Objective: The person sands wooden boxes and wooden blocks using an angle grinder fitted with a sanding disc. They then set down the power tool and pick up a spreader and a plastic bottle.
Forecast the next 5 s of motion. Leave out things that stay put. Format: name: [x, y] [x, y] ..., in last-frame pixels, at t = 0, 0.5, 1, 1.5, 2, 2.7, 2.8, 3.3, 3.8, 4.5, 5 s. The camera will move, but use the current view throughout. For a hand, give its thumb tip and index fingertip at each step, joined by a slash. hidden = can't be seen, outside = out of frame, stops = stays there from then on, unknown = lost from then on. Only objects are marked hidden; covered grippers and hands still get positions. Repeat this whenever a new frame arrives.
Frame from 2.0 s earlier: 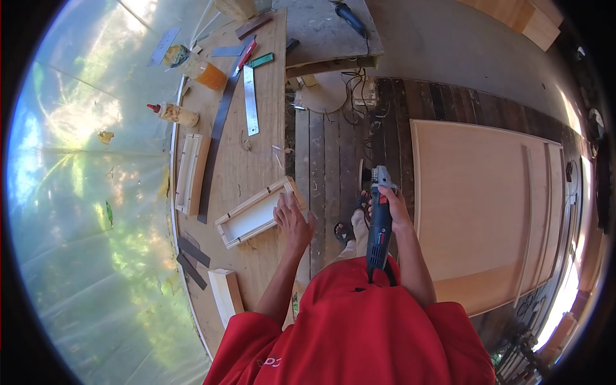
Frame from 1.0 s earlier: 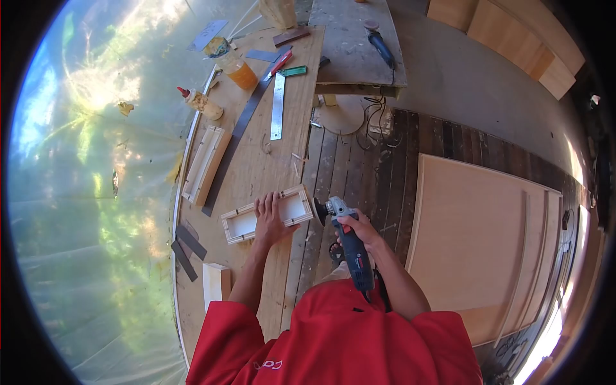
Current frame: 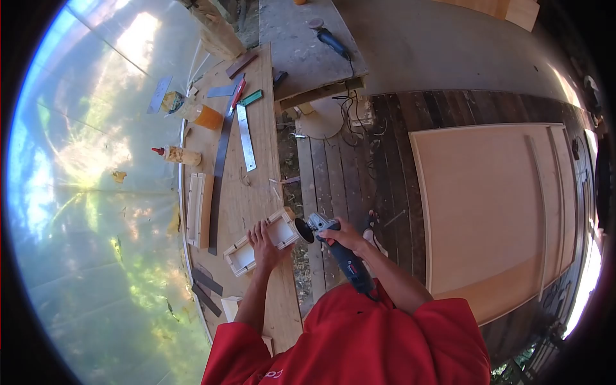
blue angle grinder with sanding disc: [339, 250] [333, 244] [326, 233] [342, 250] [367, 236] [337, 218] [320, 228] [277, 290] [276, 296] [257, 237] [275, 297]
shallow rectangular wooden box: [262, 244] [263, 243] [262, 242] [262, 243] [262, 242] [264, 252] [261, 253] [257, 260] stops
left hand: [292, 246]/[263, 221] [291, 245]/[263, 221] [291, 246]/[264, 221] [291, 246]/[263, 221] [274, 255]/[264, 253] [250, 255]/[246, 251] [250, 265]/[249, 260] [256, 291]/[259, 288] stops
right hand: [320, 235]/[328, 225] [315, 229]/[321, 220] [308, 216]/[315, 209] [323, 235]/[329, 226] [356, 217]/[362, 213] [322, 216]/[327, 191] [305, 231]/[308, 198] [287, 300]/[261, 277] [289, 303]/[261, 285] [265, 246]/[247, 222] [288, 305]/[263, 284]

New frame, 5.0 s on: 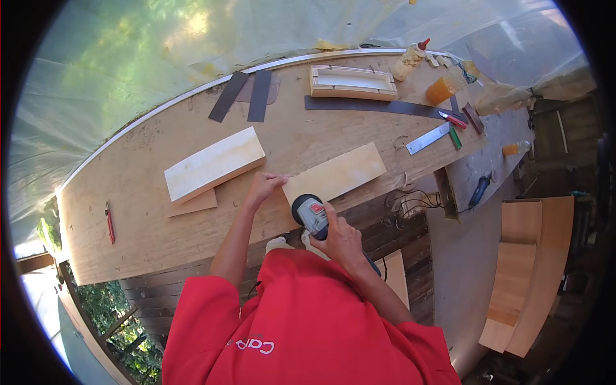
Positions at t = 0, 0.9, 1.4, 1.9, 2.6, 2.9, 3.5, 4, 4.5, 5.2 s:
blue angle grinder with sanding disc: [316, 221] [408, 173] [358, 199] [319, 218] [401, 176] [354, 200] [343, 204] [418, 174] [429, 225] [424, 258]
left hand: [285, 179]/[288, 179] [285, 180]/[286, 177] [279, 172]/[287, 177] [278, 172]/[289, 179] [286, 188]/[287, 176] [266, 167]/[285, 176] [295, 193]/[273, 175] [297, 217]/[278, 187] [347, 197]/[341, 153] [321, 177]/[340, 185]
right hand: [312, 239]/[327, 204] [401, 184]/[421, 165] [352, 213]/[370, 182] [315, 235]/[329, 199] [394, 188]/[412, 167] [350, 215]/[369, 184] [340, 222]/[355, 189] [410, 185]/[427, 168] [428, 220]/[441, 215] [432, 252]/[439, 251]

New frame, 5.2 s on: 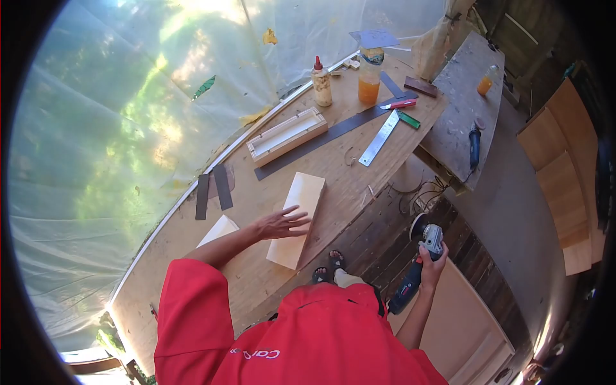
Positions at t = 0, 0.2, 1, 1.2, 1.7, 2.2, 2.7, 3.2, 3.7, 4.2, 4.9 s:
blue angle grinder with sanding disc: [422, 256] [420, 255] [317, 259] [298, 275] [296, 273] [345, 217] [338, 222] [286, 279] [337, 225] [341, 216] [306, 258]
shallow rectangular wooden box: [296, 220] [299, 219] [288, 237] stops
left hand: [287, 230]/[306, 230] [303, 240]/[288, 210] [264, 253]/[265, 248] [260, 251]/[265, 248] [262, 252]/[266, 248] [260, 252]/[264, 249] [259, 251]/[264, 248] [262, 251]/[267, 249] [259, 252]/[265, 248] [259, 251]/[265, 247] [267, 258]/[267, 247]
right hand: [423, 247]/[438, 240] [420, 246]/[436, 238] [317, 274]/[320, 238] [303, 289]/[297, 256] [301, 288]/[296, 256] [345, 232]/[351, 201] [337, 238]/[344, 206] [291, 293]/[286, 262] [339, 240]/[343, 208] [341, 231]/[347, 200] [310, 275]/[309, 240]

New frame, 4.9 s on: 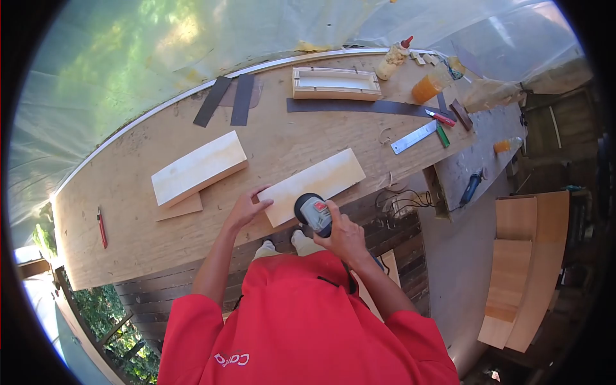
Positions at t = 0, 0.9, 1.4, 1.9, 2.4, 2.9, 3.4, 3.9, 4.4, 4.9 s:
blue angle grinder with sanding disc: [319, 218] [346, 196] [285, 229] [369, 174] [316, 200] [379, 173] [311, 218] [337, 202] [415, 171] [418, 204]
shallow rectangular wooden box: [312, 186] [310, 186] [310, 186] [309, 185] [314, 184] [311, 185] [311, 185] [313, 185] [313, 183] [188, 174]
left hand: [269, 200]/[271, 188] [263, 242]/[263, 232] [239, 176]/[241, 169] [262, 194]/[263, 189] [254, 191]/[264, 187] [261, 190]/[265, 188] [248, 171]/[265, 188] [274, 190]/[267, 179] [320, 207]/[314, 170] [204, 208]/[178, 161]
right hand: [315, 237]/[330, 200] [342, 212]/[358, 183] [285, 247]/[294, 212] [361, 187]/[379, 163] [315, 218]/[329, 184] [373, 186]/[392, 163] [308, 236]/[324, 202] [333, 218]/[351, 188] [407, 177]/[424, 161] [415, 204]/[431, 193]

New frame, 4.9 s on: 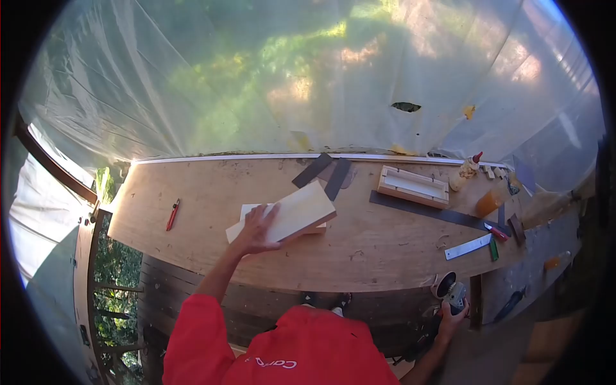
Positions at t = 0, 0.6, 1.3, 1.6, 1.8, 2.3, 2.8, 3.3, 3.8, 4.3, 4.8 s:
blue angle grinder with sanding disc: [449, 303] [428, 335] [456, 335] [457, 340] [465, 331] [445, 310] [365, 295] [392, 292] [370, 292] [385, 291] [448, 273]
shallow rectangular wooden box: [283, 216] [206, 234] stops
shallow rectangular wooden box: [413, 187] [413, 187] [416, 188] [411, 190] [407, 215] [385, 262] [381, 264] [381, 263] [381, 263] [384, 262] [389, 261]
left hand: [280, 245]/[276, 204] [207, 244]/[194, 219] [404, 204]/[410, 190] [400, 200]/[403, 198] [396, 231]/[402, 225] [351, 264]/[347, 250] [341, 256]/[341, 256] [342, 256]/[345, 255] [342, 256]/[345, 255] [341, 273]/[332, 270] [344, 284]/[341, 277]
right hand: [447, 302]/[464, 296] [436, 325]/[451, 323] [464, 327]/[474, 328] [462, 333]/[472, 334] [472, 323]/[480, 324] [441, 307]/[462, 298] [357, 309]/[379, 284] [385, 304]/[406, 282] [362, 304]/[385, 283] [377, 305]/[399, 282] [440, 283]/[459, 268]

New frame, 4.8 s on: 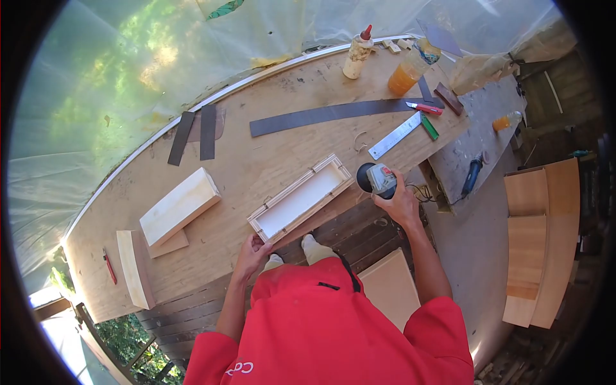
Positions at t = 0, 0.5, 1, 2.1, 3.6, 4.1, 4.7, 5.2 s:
blue angle grinder with sanding disc: [381, 182] [308, 233] [293, 251] [289, 252] [348, 203] [278, 258] [398, 172] [410, 216]
shallow rectangular wooden box: [300, 200] [295, 202] [295, 202] [291, 205] [291, 209] [291, 204] [300, 197] [302, 196]
left hand: [270, 243]/[264, 235] [236, 213]/[243, 209] [246, 211]/[250, 211] [237, 211]/[251, 212] [274, 242]/[271, 247] [213, 219]/[217, 217] [288, 248]/[287, 226] [308, 222]/[303, 176]
right hand: [376, 198]/[393, 171] [308, 251]/[321, 215] [294, 269]/[301, 234] [292, 271]/[298, 235] [342, 220]/[363, 190] [280, 277]/[285, 241] [392, 185]/[411, 163] [403, 208]/[422, 197]

